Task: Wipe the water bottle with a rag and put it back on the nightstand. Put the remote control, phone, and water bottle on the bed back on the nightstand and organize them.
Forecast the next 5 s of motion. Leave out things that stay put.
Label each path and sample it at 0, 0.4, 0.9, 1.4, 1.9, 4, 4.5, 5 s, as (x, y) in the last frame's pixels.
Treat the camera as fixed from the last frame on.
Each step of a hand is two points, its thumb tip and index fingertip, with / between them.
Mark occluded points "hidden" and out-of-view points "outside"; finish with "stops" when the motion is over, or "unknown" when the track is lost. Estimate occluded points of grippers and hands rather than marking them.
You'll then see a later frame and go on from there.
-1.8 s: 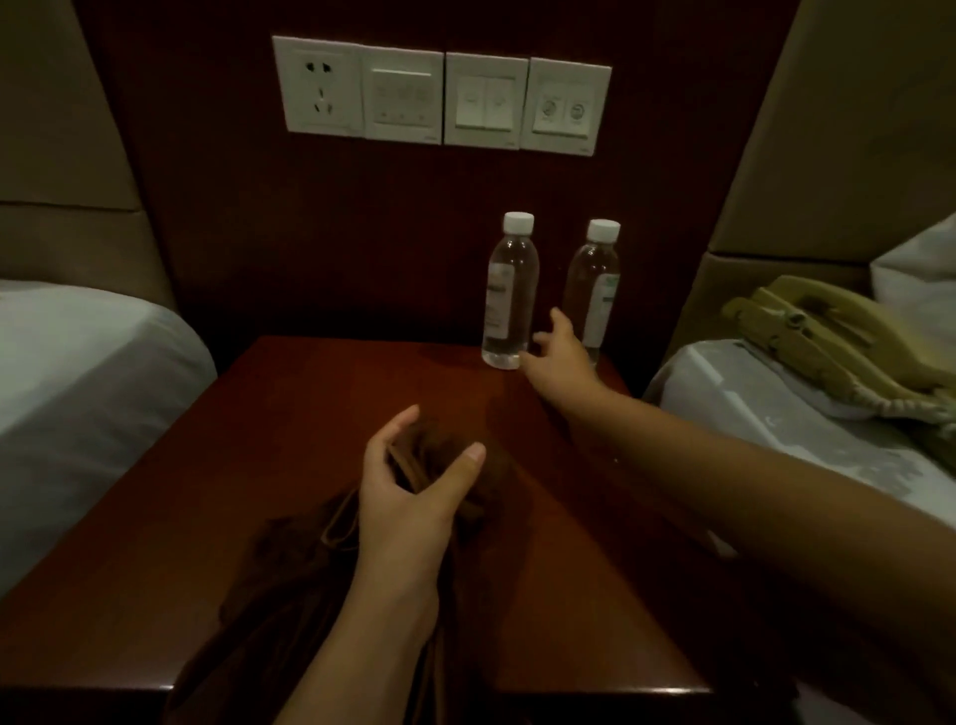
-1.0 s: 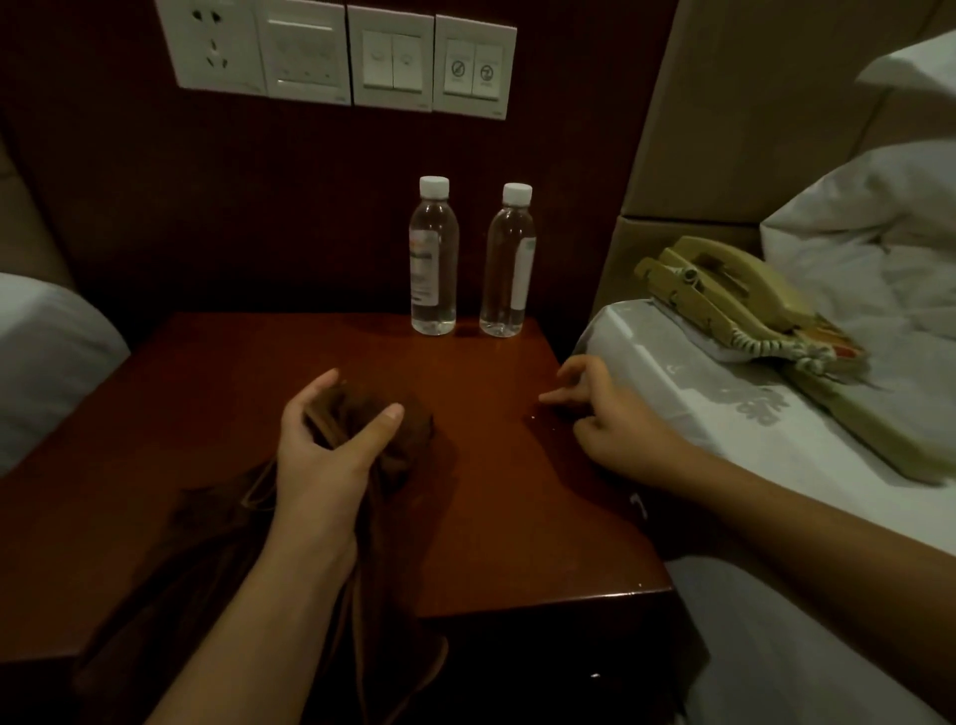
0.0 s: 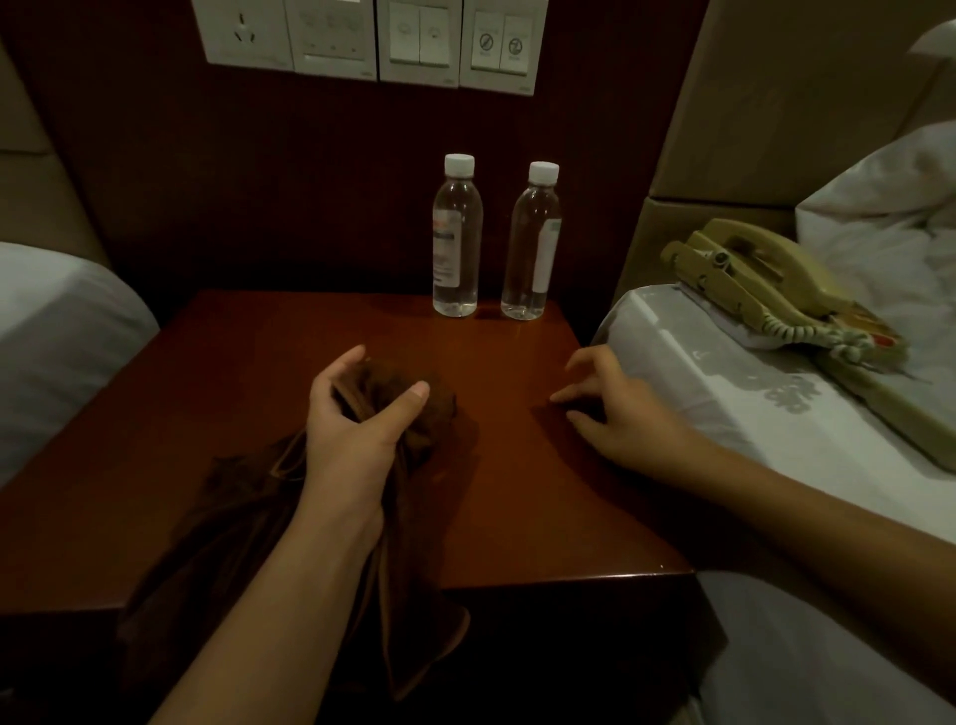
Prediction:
right hand: (566, 410)/(559, 364) (580, 401)/(582, 354) (559, 411)/(538, 351) (508, 621)/(498, 476) (539, 589)/(540, 560) unknown

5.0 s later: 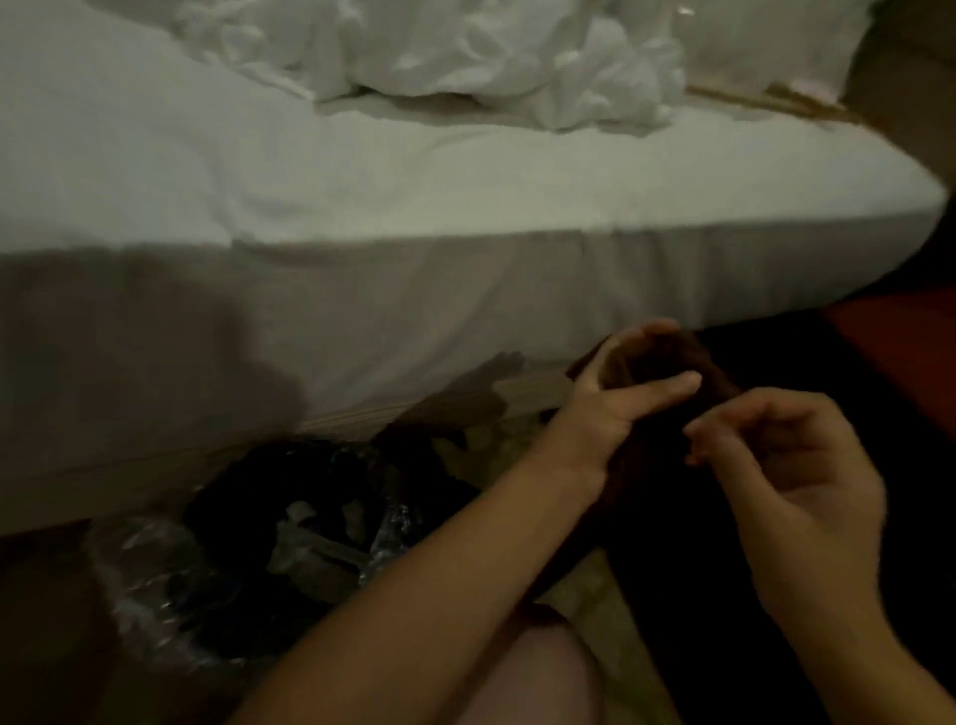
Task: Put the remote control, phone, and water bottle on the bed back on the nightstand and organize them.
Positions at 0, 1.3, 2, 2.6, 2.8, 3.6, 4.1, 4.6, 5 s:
brown cloth: (657, 433) (649, 450) (542, 485) (549, 492) stops
blue cloth: hidden hidden (490, 577) (477, 581) (489, 560) hidden outside outside outside
left hand: (698, 392)/(689, 339) (564, 464)/(557, 420) (492, 559)/(494, 484) (468, 540)/(472, 511) (483, 550)/(484, 518) outside outside outside outside
right hand: (696, 420)/(722, 414) (654, 448)/(682, 403) (534, 556)/(538, 508) (519, 593)/(537, 528) (503, 594)/(526, 513) outside outside outside outside

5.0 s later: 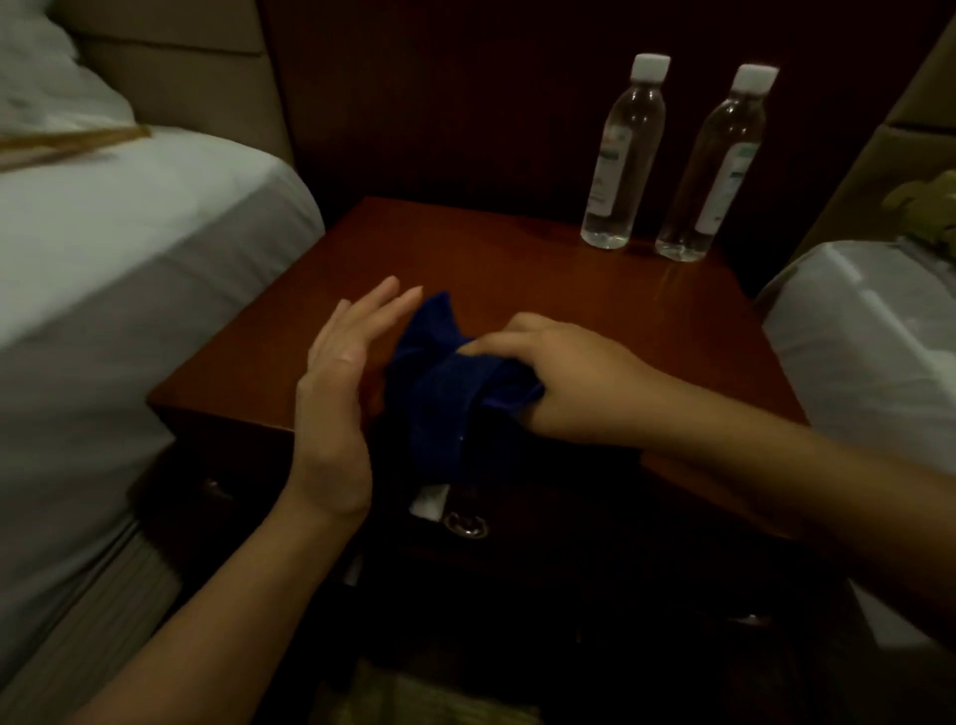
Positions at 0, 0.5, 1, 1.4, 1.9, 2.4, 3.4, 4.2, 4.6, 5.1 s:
blue cloth: (456, 401) outside outside outside outside hidden hidden hidden hidden hidden
beige TV remote control: outside outside outside outside outside outside outside (671, 292) (683, 303) (683, 303)
beige and orange telephone: (926, 212) (926, 212) (926, 212) (926, 212) (926, 212) (926, 212) (926, 212) (926, 212) (926, 212) outside
left hand: (362, 337)/(416, 293) (184, 553)/(226, 494) outside outside outside outside outside (662, 344)/(636, 280) (720, 366)/(713, 273) outside
right hand: (482, 399)/(434, 352) outside/(328, 652) outside outside outside outside outside (640, 297)/(684, 263) (940, 202)/outside outside

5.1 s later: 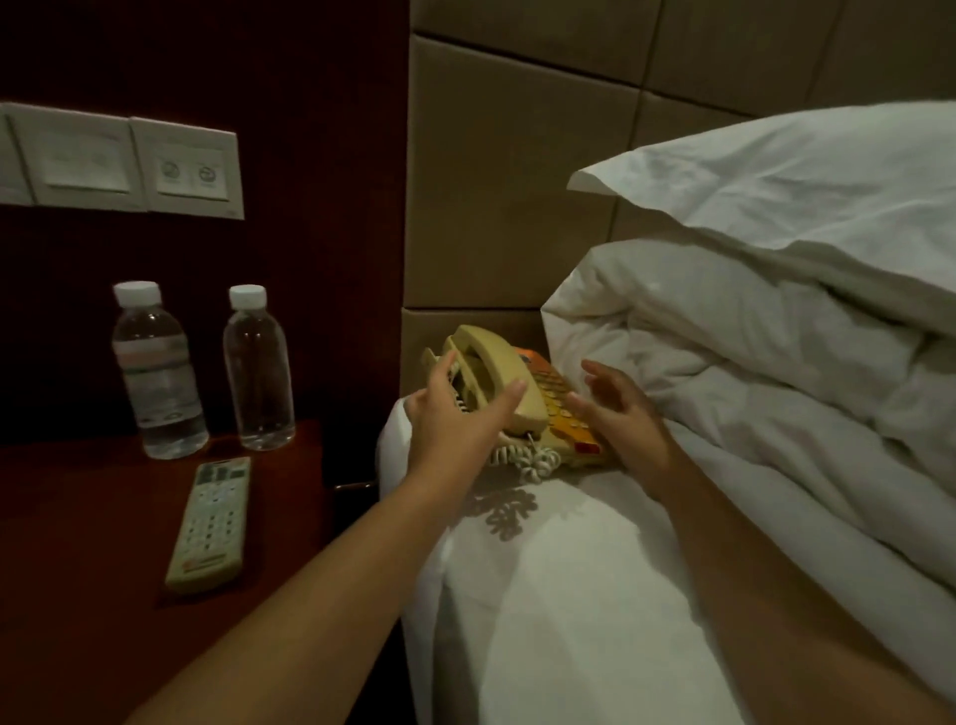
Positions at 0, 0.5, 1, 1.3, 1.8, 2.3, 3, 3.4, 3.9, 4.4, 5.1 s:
beige and orange telephone: (515, 401) (524, 407) (509, 401) (527, 378) (499, 379) (101, 522) outside outside stops
white air conditioner remote: hidden hidden hidden hidden hidden (252, 451) (252, 451) (252, 451) (252, 451) (444, 418) (42, 491)
left hand: (526, 375)/(456, 343) (521, 381)/(449, 342) (503, 377)/(441, 339) (516, 360)/(453, 321) (479, 365)/(409, 319) outside outside outside outside (406, 479)/(364, 393) outside
right hand: (564, 395)/(576, 361) (559, 376)/(570, 369) (531, 371)/(547, 366) (565, 342)/(568, 347) (541, 333)/(531, 342) (74, 475)/(138, 438) outside outside outside (421, 425)/(477, 378) (125, 506)/(206, 439)

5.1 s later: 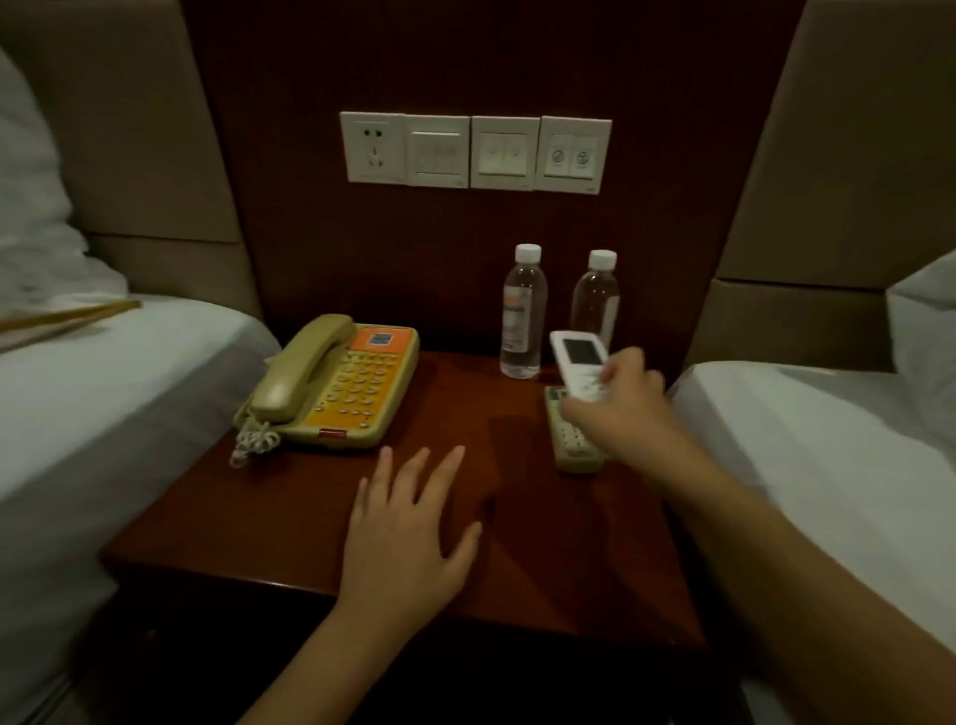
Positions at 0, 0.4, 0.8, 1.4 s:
white air conditioner remote: (586, 374) (482, 404) (482, 414) (481, 422)
left hand: (483, 519)/(461, 437) (433, 499)/(406, 430) stops
right hand: (561, 399)/(602, 366) (460, 418)/(514, 386) (471, 421)/(524, 396) (546, 419)/(585, 392)

